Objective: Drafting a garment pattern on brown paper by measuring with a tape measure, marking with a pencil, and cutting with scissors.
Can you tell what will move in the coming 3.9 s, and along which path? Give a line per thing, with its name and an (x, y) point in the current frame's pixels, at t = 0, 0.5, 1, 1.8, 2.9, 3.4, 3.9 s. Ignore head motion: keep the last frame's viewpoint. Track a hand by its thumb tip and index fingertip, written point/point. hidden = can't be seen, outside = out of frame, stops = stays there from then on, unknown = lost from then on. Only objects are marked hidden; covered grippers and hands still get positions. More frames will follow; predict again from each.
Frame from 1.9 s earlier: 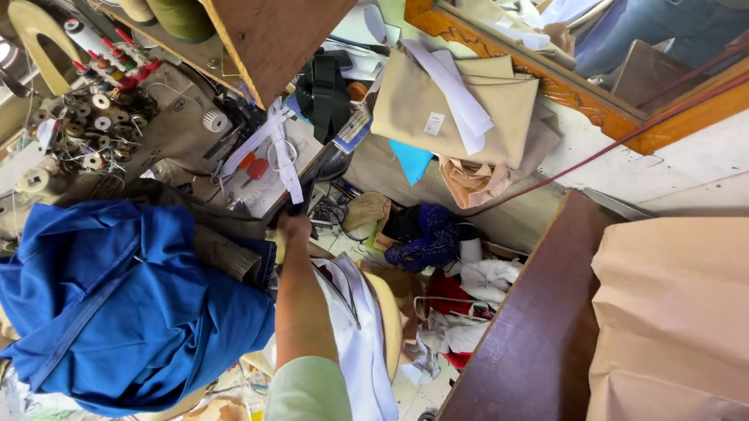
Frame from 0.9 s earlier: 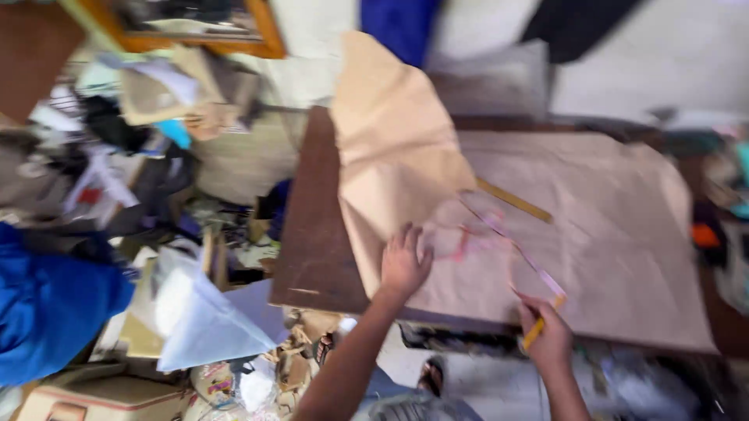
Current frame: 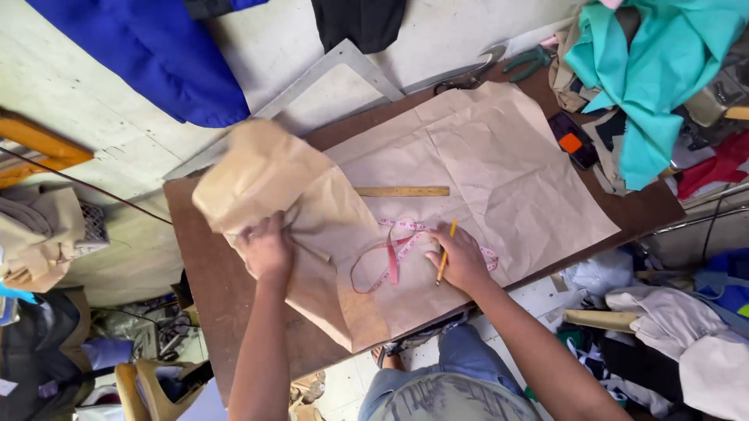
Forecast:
large brown pattern paper: (377, 213) (343, 234) (354, 244) (349, 228) stops
pink tape measure: (404, 240) (404, 240) (404, 240) (399, 222) (432, 216) (386, 254) (340, 254)
yellow pencil: (446, 253) (444, 242) (435, 203) (486, 257) (546, 262) (636, 221) (582, 241)
left hand: (285, 230)/(280, 217) (183, 412)/(188, 404) (341, 295)/(304, 283) (387, 272)/(374, 257) (512, 262)/(507, 226) (320, 272)/(327, 256) (482, 254)/(466, 221)
right hand: (429, 255)/(430, 234) (429, 247)/(430, 226) (419, 216)/(413, 189) (466, 259)/(468, 242) (523, 249)/(510, 245) (611, 200)/(604, 194) (558, 233)/(553, 229)

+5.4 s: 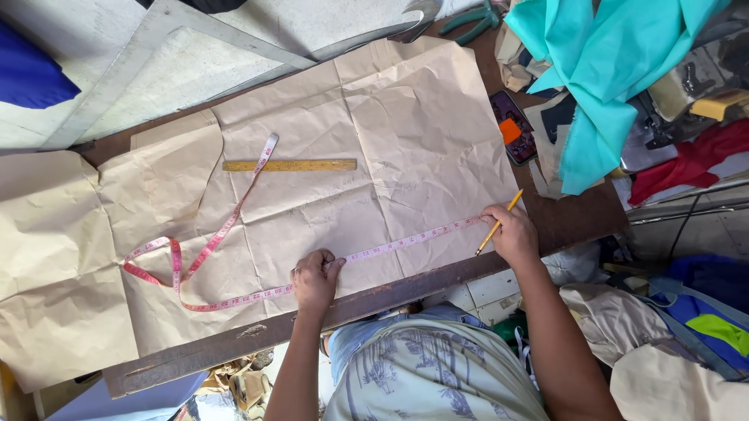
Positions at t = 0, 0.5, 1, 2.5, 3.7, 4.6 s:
pink tape measure: (222, 304) (222, 305) (217, 305) (216, 308) (205, 306) (202, 303)
yellow pencil: (500, 222) (500, 221) (503, 216) (414, 270) (417, 270) (366, 315)
left hand: (344, 261)/(329, 262) (344, 261)/(329, 261) (346, 260)/(331, 260) (346, 260)/(331, 260) (210, 305)/(204, 304) (201, 307)/(190, 306)
right hand: (484, 218)/(483, 217) (486, 218)/(484, 218) (485, 216)/(491, 203) (407, 261)/(400, 252) (405, 257)/(401, 254) (356, 295)/(356, 281)

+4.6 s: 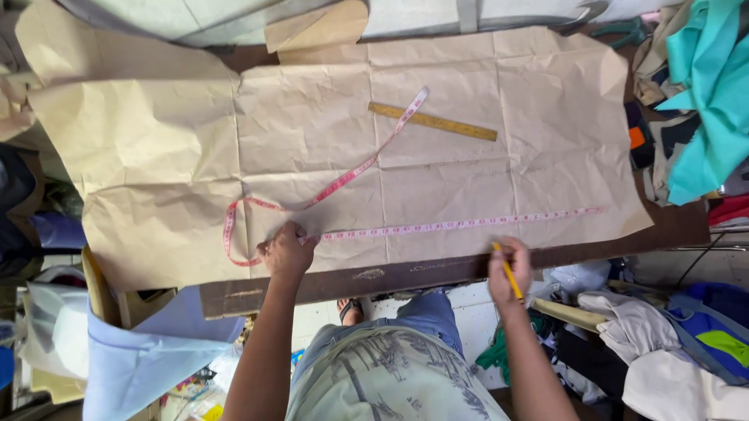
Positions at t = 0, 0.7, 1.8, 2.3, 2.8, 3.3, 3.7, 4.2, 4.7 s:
yellow pencil: (508, 272) (442, 249) (444, 247) (440, 246) (444, 247) (441, 246) (440, 247) (434, 253) (453, 239)
right hand: (499, 252)/(500, 240) (422, 240)/(420, 235) (426, 235)/(422, 236) (420, 236)/(417, 235) (424, 234)/(421, 236) (424, 234)/(420, 236) (424, 234)/(420, 236) (420, 239)/(416, 238) (444, 220)/(441, 214)

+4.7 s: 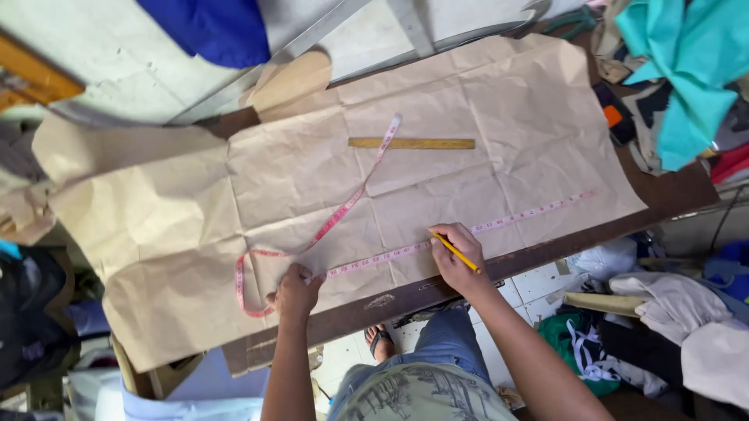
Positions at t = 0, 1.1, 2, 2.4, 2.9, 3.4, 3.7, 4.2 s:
yellow pencil: (455, 251) (384, 272) (354, 306) (362, 288) (416, 217) (422, 203) (401, 197) (401, 197)
dark smartphone: (614, 113) (629, 110) (691, 126) (700, 139) (681, 128) (665, 160) (656, 168) (644, 165)
left hand: (323, 278)/(310, 276) (319, 281)/(305, 274) (346, 282)/(329, 282) (357, 276)/(345, 265) (411, 207)/(406, 204) (460, 211)/(438, 187) (452, 205)/(434, 181) (451, 205)/(434, 181)
right hand: (436, 237)/(431, 231) (613, 141)/(652, 111) (661, 159)/(684, 146) (661, 185)/(670, 159) (632, 178)/(700, 140) (630, 195)/(683, 166) (625, 203)/(669, 169) (610, 188)/(639, 154)

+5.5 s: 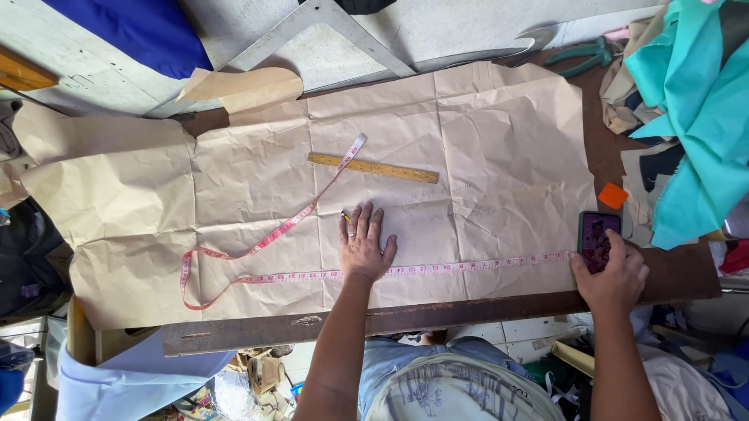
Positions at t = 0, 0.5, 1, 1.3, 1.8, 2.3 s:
dark smartphone: (599, 241) (597, 241) (596, 247) (597, 246) (598, 246) (617, 238)
right hand: (574, 257)/(612, 232) (572, 256)/(613, 231) (568, 265)/(619, 241) (574, 266)/(615, 235) (573, 268)/(618, 236) (606, 269)/(646, 242)

